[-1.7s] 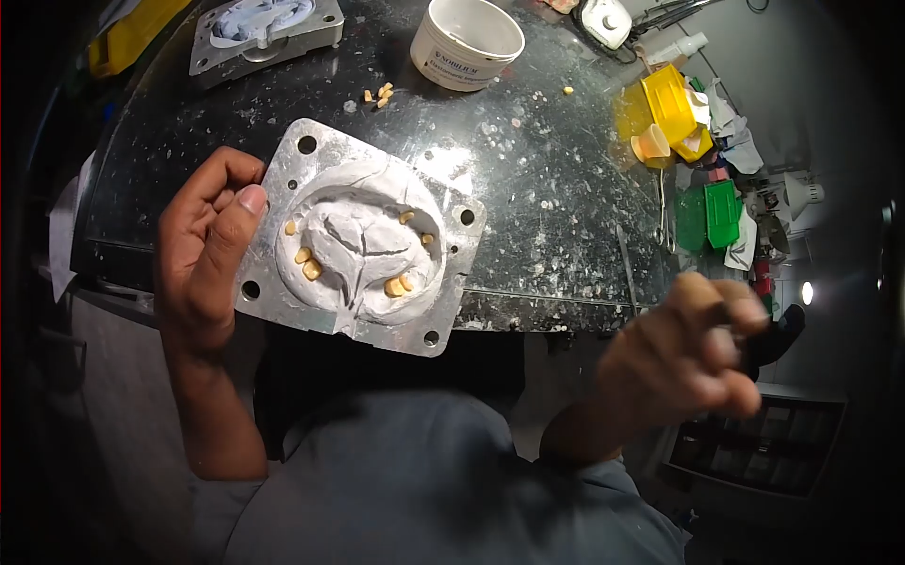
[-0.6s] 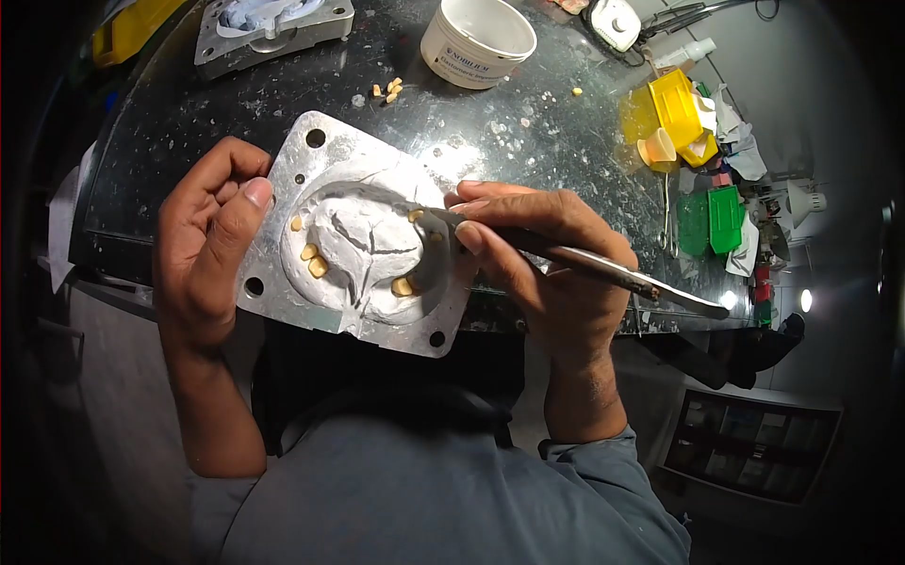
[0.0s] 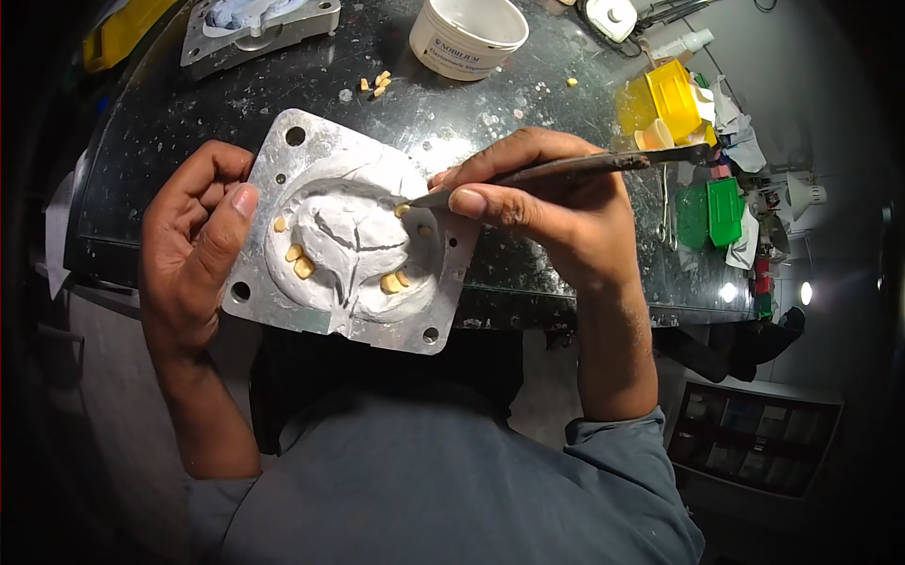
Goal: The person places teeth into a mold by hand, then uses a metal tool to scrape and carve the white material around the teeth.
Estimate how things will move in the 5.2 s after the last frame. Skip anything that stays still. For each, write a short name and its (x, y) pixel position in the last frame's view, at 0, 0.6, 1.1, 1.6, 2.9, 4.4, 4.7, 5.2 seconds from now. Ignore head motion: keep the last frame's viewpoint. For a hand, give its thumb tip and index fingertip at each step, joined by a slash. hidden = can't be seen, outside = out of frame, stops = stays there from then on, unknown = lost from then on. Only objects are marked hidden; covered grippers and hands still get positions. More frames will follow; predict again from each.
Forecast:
double-ended wax knife with wooden handle: (566, 172) (571, 175) (566, 169) (575, 214) (508, 312) (611, 255) (604, 247) (598, 223)
small yellowish denture tooth: (402, 210) (403, 211) (404, 213) (403, 213) (426, 240) (422, 224) stops
left hand: (248, 185)/(264, 178) (245, 183)/(263, 176) (247, 180)/(266, 171) (247, 178)/(262, 173) (247, 175)/(266, 170) (243, 248)/(282, 105) (242, 244)/(279, 108) unknown
right hand: (458, 205)/(453, 179) (461, 206)/(454, 180) (467, 215)/(463, 188) (452, 231)/(447, 197) (463, 277)/(464, 254) (480, 232)/(497, 219) (457, 211)/(487, 211) (447, 195)/(472, 203)

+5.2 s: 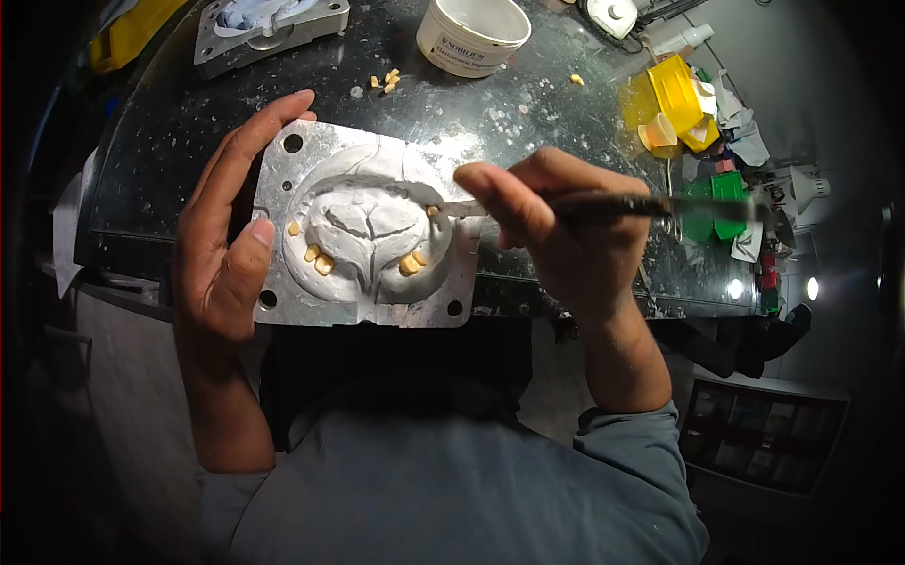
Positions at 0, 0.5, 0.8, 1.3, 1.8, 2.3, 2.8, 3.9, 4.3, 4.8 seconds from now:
double-ended wax knife with wooden handle: (601, 208) (590, 227) (519, 280) (644, 186) (662, 139) (611, 259) (579, 281) (481, 322) (473, 324) (490, 312)
small yellowish denture tooth: (433, 210) (440, 225) (432, 223) (528, 153) (592, 112) stops
joined yellowish denture molars: (412, 263) (412, 263) (412, 263) (412, 263) (412, 263) (412, 263) (412, 263) (408, 263) (409, 265) (396, 273)
right hand: (457, 182)/(481, 190) (488, 184)/(470, 160) (470, 255)/(452, 222) (567, 143)/(568, 113) (619, 104)/(618, 90) (536, 284)/(526, 239) (507, 291)/(489, 251) (433, 280)/(442, 262) (415, 278)/(443, 255) (405, 282)/(451, 265)

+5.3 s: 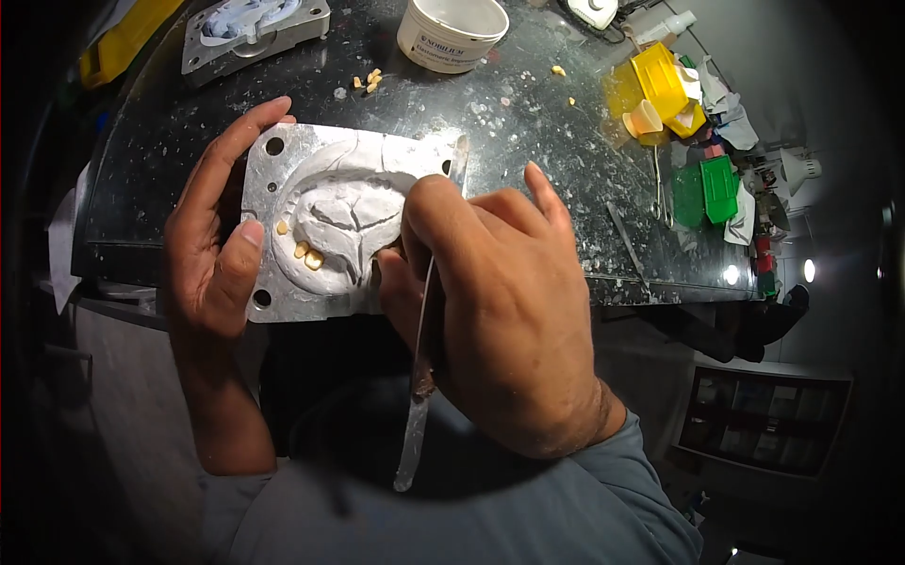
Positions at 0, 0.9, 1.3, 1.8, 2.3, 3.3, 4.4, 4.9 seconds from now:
metal flask with white plaster mold: (353, 223) (356, 221) (357, 221) (346, 233) (345, 252) (344, 249) (357, 241) (358, 237)
double-ended wax knife with wooden handle: (430, 318) (616, 186) (590, 140) (703, 134) (433, 99) (316, 34) (329, 188) (310, 161)
yellowish denture premolar: (301, 249) (301, 249) (301, 249) (281, 214) (282, 216) (297, 209) hidden hidden
yellowish denture molar: (314, 260) (314, 260) (314, 260) (282, 231) (292, 224) stops
small yellowish denture tooth: (283, 227) (283, 227) (283, 227) (283, 186) (290, 185) (306, 182) stops
right hand: (407, 255)/(419, 229) (569, 132)/(602, 135) (564, 125)/(582, 115) (709, 111)/(671, 70) (328, 167)/(355, 109) (274, 85)/(286, 96) (294, 248)/(277, 176) (284, 240)/(265, 166)

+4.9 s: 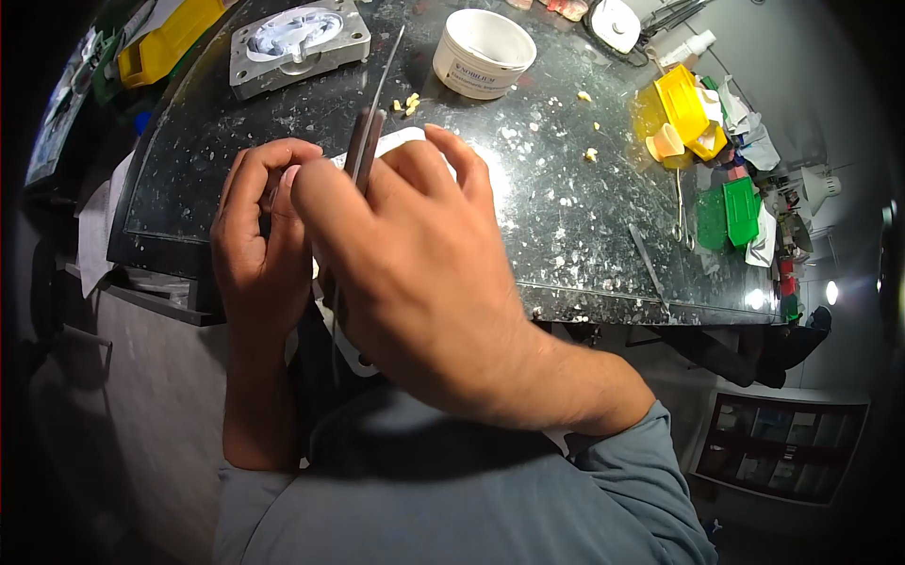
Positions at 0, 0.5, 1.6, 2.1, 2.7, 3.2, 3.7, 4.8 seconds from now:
double-ended wax knife with wooden handle: (359, 177) (549, 133) (338, 191) (434, 196) (581, 171) (395, 206) (421, 201) (444, 193)
left hand: (291, 169)/(309, 156) (295, 168)/(309, 154) (295, 166)/(324, 168) (285, 162)/(321, 168) (287, 166)/(321, 172) (285, 164)/(319, 168) (288, 167)/(314, 169) unknown
right hand: (331, 244)/(319, 178) (491, 130)/(522, 118) (326, 243)/(326, 161) (403, 218)/(397, 169) (499, 143)/(534, 141) (369, 239)/(367, 218) (376, 244)/(373, 224) (380, 200)/(404, 188)

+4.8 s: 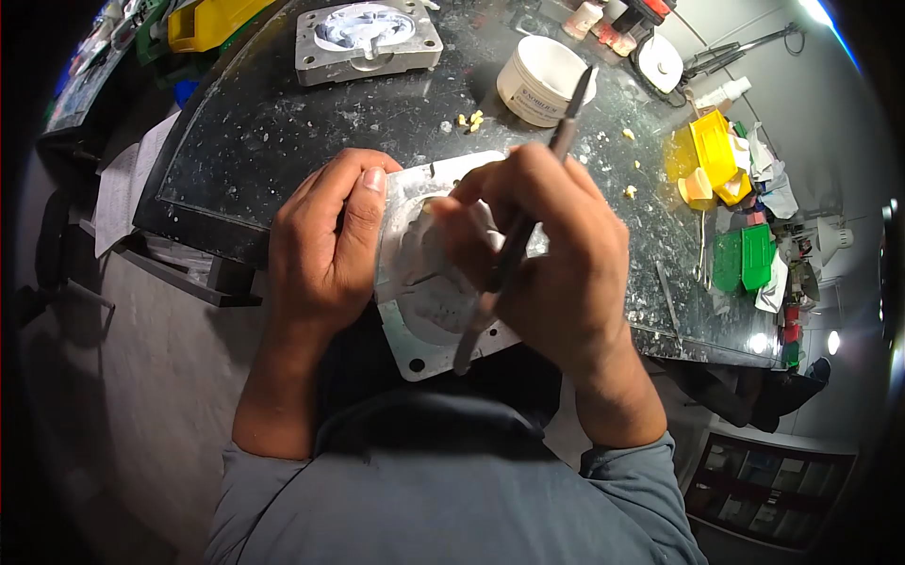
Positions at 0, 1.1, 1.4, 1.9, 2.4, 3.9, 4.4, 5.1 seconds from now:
metal flask with white plaster mold: hidden (457, 251) (448, 247) (446, 259) (453, 263) (396, 250) (337, 221) (336, 209)
double-ended wax knife with wooden handle: (526, 219) (448, 174) (459, 182) (464, 191) (603, 153) (472, 410) (642, 389) (594, 392)
right hand: (461, 215)/(492, 209) (387, 199)/(439, 215) (394, 209)/(450, 221) (436, 208)/(458, 185) (573, 150)/(598, 143) (448, 374)/(433, 397) (678, 369)/(626, 395) (592, 444)/(578, 378)

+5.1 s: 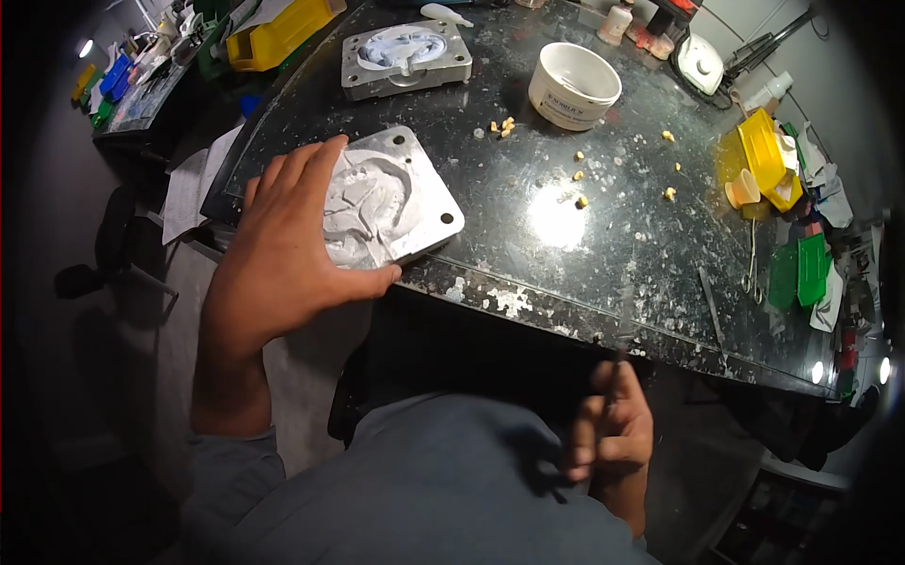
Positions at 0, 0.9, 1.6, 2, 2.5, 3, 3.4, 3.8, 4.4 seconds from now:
double-ended wax knife with wooden handle: (612, 395) (455, 346) (456, 337) (458, 339) (460, 342) (457, 336) (482, 326) (519, 311) (461, 325)
left hand: (368, 267)/(340, 132) (364, 268)/(323, 141) (369, 273)/(320, 147) (376, 285)/(329, 154) (375, 278)/(322, 142) (371, 274)/(321, 149) (368, 257)/(320, 141) (381, 281)/(340, 145) (389, 277)/(333, 145)
right hand: (604, 452)/(597, 379) (441, 309)/(436, 337) (421, 307)/(428, 328) (350, 252)/(344, 236) (426, 309)/(440, 319) (424, 301)/(434, 312) (379, 270)/(384, 290) (485, 265)/(482, 291) (428, 296)/(448, 307)

